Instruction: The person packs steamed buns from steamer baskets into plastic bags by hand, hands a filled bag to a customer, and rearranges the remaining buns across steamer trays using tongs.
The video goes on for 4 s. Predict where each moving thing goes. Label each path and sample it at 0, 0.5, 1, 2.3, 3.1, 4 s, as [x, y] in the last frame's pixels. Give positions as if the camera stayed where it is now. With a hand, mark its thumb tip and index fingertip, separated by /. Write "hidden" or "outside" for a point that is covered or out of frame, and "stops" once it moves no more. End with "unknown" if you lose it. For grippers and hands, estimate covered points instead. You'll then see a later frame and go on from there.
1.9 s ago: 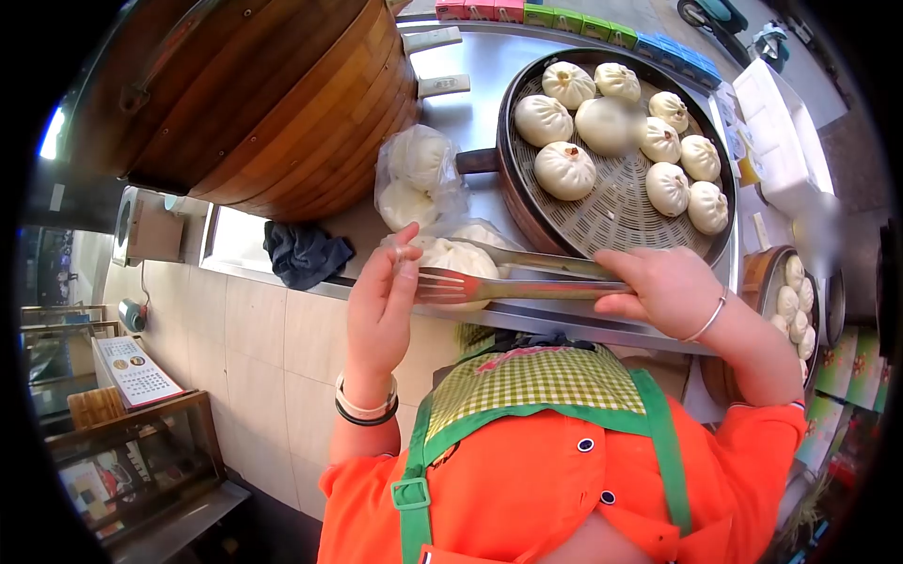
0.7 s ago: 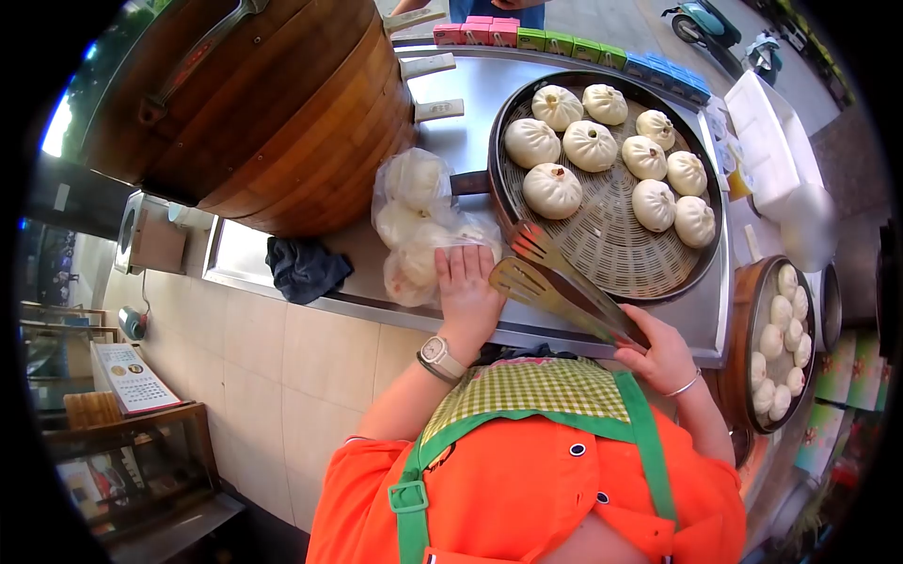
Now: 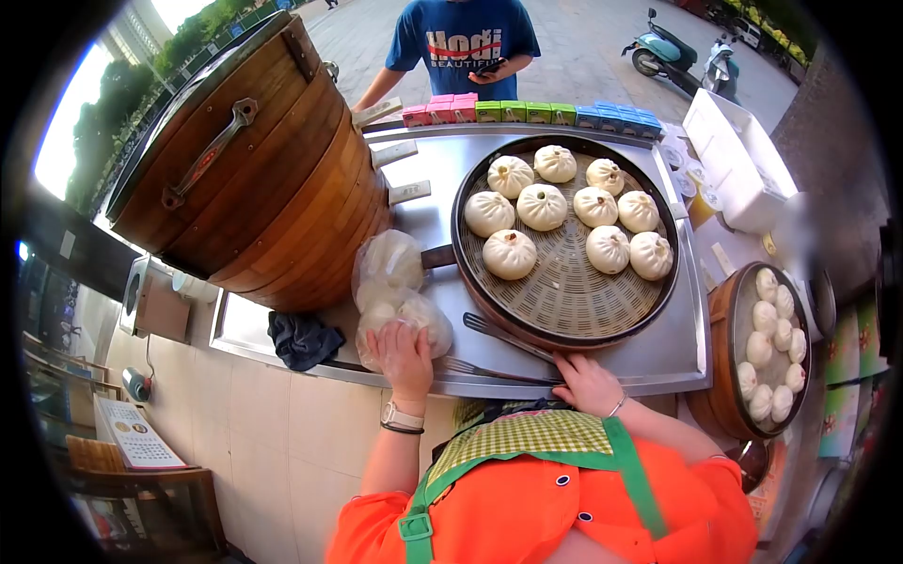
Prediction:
metal tongs: [508, 355] [454, 334] [515, 373] stops
plastic bag of pleated buns: [405, 331] [390, 330] [375, 338] [411, 336] [439, 317] [427, 330]
left hand: [425, 333]/[414, 327] [403, 332]/[394, 327] [327, 328]/[330, 324] [353, 309]/[356, 300] [508, 336]/[498, 319] [493, 338]/[501, 328]
right hand: [558, 392]/[557, 355] [470, 343]/[464, 318] [403, 279]/[406, 284] [412, 263]/[395, 262] [507, 312]/[499, 294] [496, 342]/[485, 334]

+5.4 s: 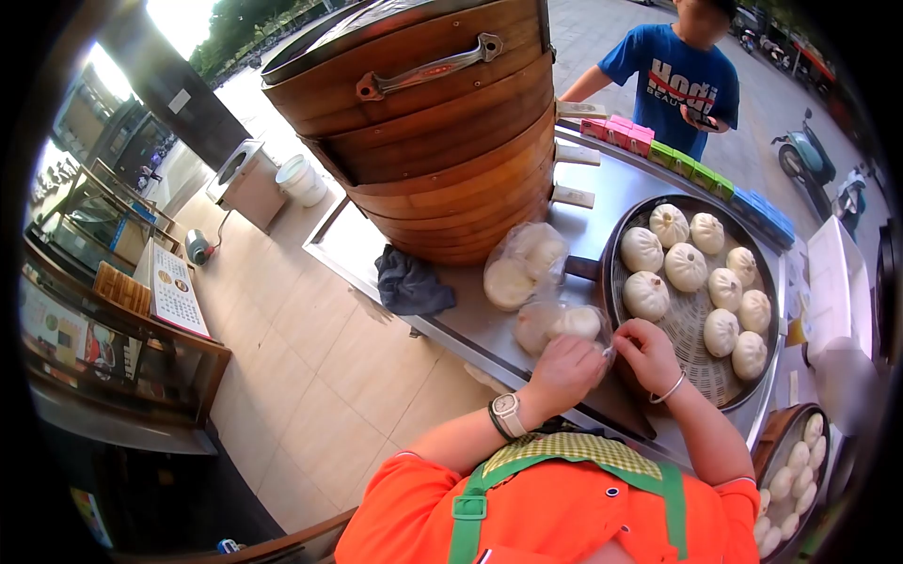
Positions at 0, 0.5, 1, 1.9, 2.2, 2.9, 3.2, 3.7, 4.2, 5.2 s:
left hand: [601, 367]/[599, 362] [607, 362]/[608, 354] [603, 361]/[603, 358] [598, 358]/[594, 341] [597, 359]/[591, 341] [594, 361]/[593, 355] [591, 356]/[592, 360] [590, 354]/[595, 359] [577, 365]/[580, 368] [566, 341]/[571, 324]
right hand: [617, 343]/[620, 340] [614, 364]/[619, 358] [611, 359]/[607, 348] [604, 357]/[607, 353] [607, 357]/[609, 348] [614, 357]/[610, 356] [610, 370]/[602, 357] [608, 368]/[606, 362] [616, 366]/[615, 361] [592, 352]/[582, 339]

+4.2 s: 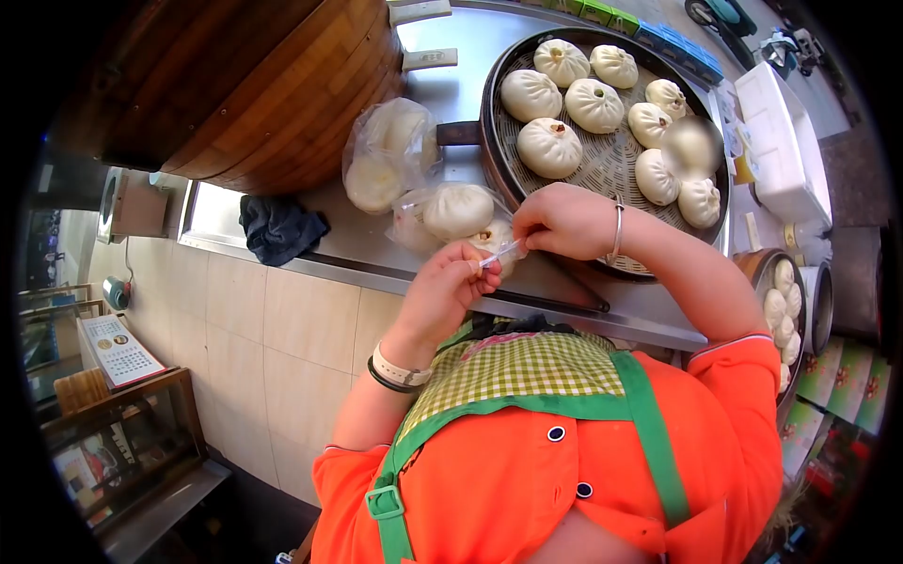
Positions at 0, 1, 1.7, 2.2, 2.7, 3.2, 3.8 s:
plastic bag of pleated buns: [454, 223] [453, 228] [475, 245] [492, 263] [453, 164] outside [517, 12]
plastic bag of steamed buns: [389, 155] [389, 155] [390, 145] [384, 148] [429, 98] outside [490, 28]
left hand: [477, 261]/[483, 264] [447, 239]/[446, 215] [412, 171]/[393, 149] [323, 119]/[329, 97] [428, 11]/outside outside outside
right hand: [531, 247]/[529, 240] [491, 239]/[471, 227] [525, 272]/[516, 270] [493, 208]/[480, 188] outside [703, 176]/[708, 120] [684, 305]/[690, 278]

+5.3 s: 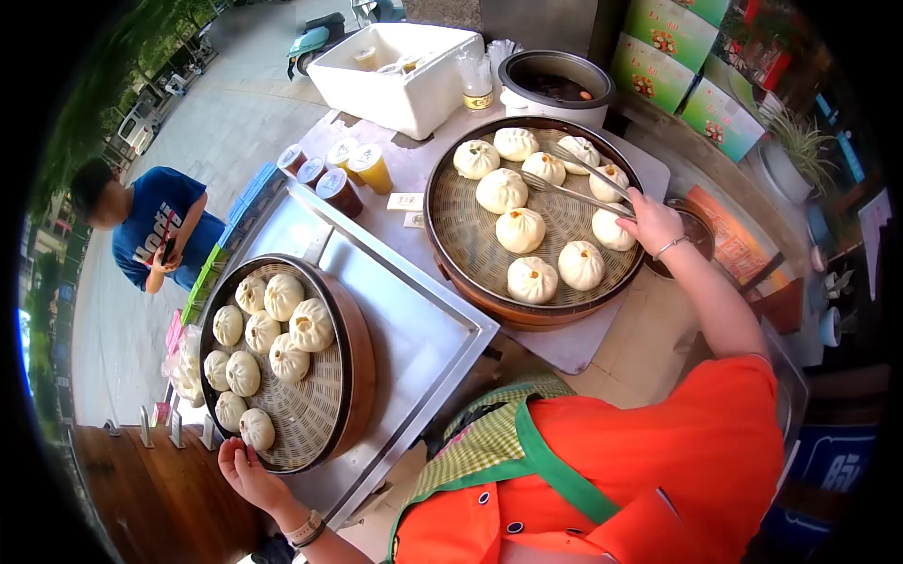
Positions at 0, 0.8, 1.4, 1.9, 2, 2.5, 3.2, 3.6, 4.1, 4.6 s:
metal tongs: [581, 185] [482, 204] [264, 404] [634, 201] [640, 203] [660, 200] [280, 452] [592, 170] [613, 153] [326, 392]
white steamed bun: [543, 171] [437, 188] [270, 394] stops
white steamed bun: [608, 182] [608, 182] [608, 182] [608, 182] [610, 182] [627, 156] [291, 436] stops
white steamed bun: [576, 154] [576, 154] [576, 154] [576, 154] [576, 154] [576, 154] [576, 154] [576, 154] [586, 137] [315, 375]
left hand: [233, 453]/[227, 442] [243, 455]/[239, 448] [264, 522]/[260, 517] [245, 469]/[244, 459] [249, 453]/[249, 443] [261, 434]/[263, 426] [269, 533]/[264, 527] [267, 491]/[265, 484] [291, 454]/[290, 445] [274, 494]/[268, 487]
right hand: [621, 222]/[635, 196] [554, 231]/[553, 239] [325, 379]/[298, 349] [659, 238]/[683, 221] [663, 236]/[688, 221] [683, 235]/[681, 256] [345, 428]/[318, 396] [623, 213]/[649, 192] [640, 191]/[652, 196] [423, 370]/[408, 327]

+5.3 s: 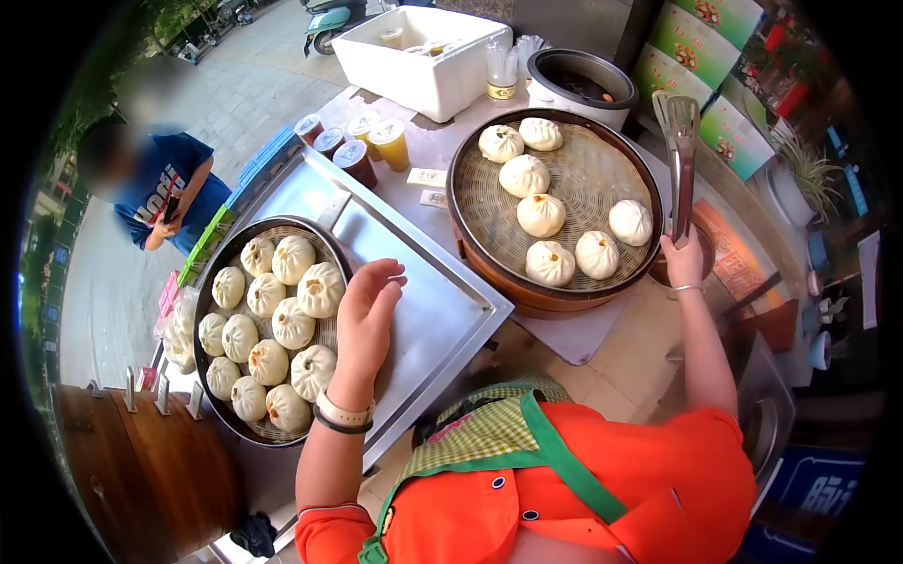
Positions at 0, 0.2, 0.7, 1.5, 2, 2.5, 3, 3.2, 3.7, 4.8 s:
metal tongs: [680, 166] [724, 183] [718, 173] [368, 89] [311, 109] [315, 122] [531, 164] [593, 175] [580, 175] [539, 176]
round bamboo steamer tray: [555, 202] [555, 202] [558, 199] [254, 328] [253, 332] [258, 327] [257, 325] [251, 328] hidden [241, 335]
white steamed bun: hidden hidden hidden [544, 161] [544, 161] [544, 161] [544, 161] [544, 161] [544, 161] [541, 189]
left hand: [395, 286]/[396, 264] [422, 184]/[417, 192] [410, 163]/[411, 163] [162, 395]/[169, 381] [191, 418]/[195, 407] stops
right hand: [663, 237]/[679, 223] [690, 228]/[699, 225] [686, 219]/[692, 216] [377, 181]/[374, 172] [326, 180]/[333, 174] [338, 185]/[348, 170] [539, 211]/[540, 213] [585, 200]/[588, 190] [611, 201]/[618, 174] [555, 206]/[567, 195]

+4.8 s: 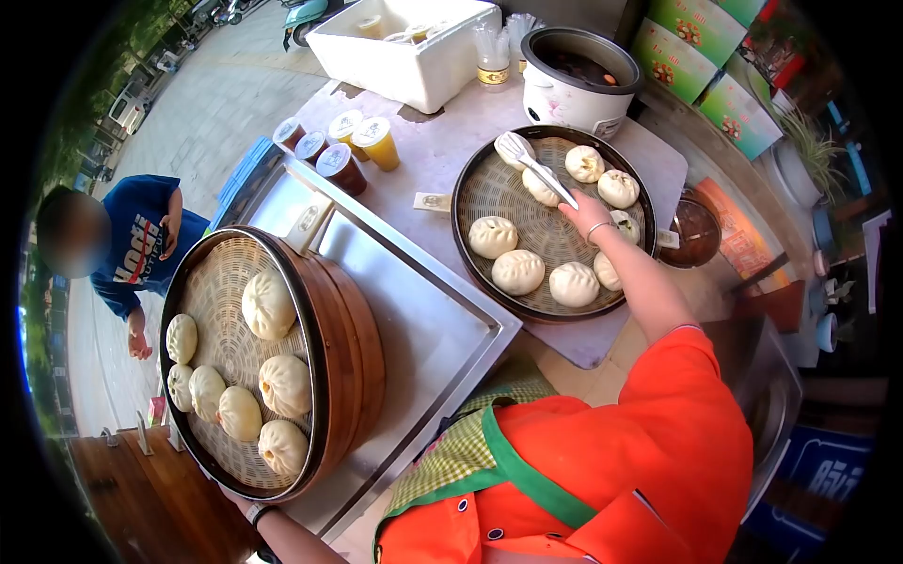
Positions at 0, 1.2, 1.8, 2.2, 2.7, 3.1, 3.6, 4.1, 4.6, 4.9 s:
metal tongs: [540, 172] [222, 235] [635, 204] [622, 189] [623, 165] [378, 178] [225, 354] [259, 339] [256, 345] [267, 344]
round bamboo steamer tray: [243, 364] [263, 353] [246, 355] [240, 359] [237, 365] [258, 361] [262, 359] [269, 363] stops
oval pleated steamed bun: [514, 149] [200, 295] stops
white steamed bun: [543, 185] [229, 269] stops
white steamed bun: [584, 164] [584, 164] [584, 164] [584, 164] [586, 141] [303, 175] [205, 347] stops
white steamed bun: [618, 188] [618, 188] [618, 188] [618, 188] [609, 169] [384, 206] [228, 353] stops
left hand: [212, 467]/[220, 451] [206, 457]/[211, 444] [194, 448]/[199, 437] [190, 441]/[196, 431] [204, 426]/[211, 415] [208, 452]/[213, 438] [208, 456]/[216, 441] [214, 459]/[216, 440] [221, 466]/[222, 448] [223, 471]/[224, 452]
right hand: [559, 205]/[571, 191] [271, 240]/[258, 195] [656, 243]/[674, 223] [651, 224]/[661, 198] [647, 196]/[650, 209] [471, 218]/[468, 216] [265, 356]/[252, 313] [317, 358]/[268, 315] [284, 376]/[252, 315] [297, 371]/[256, 312]

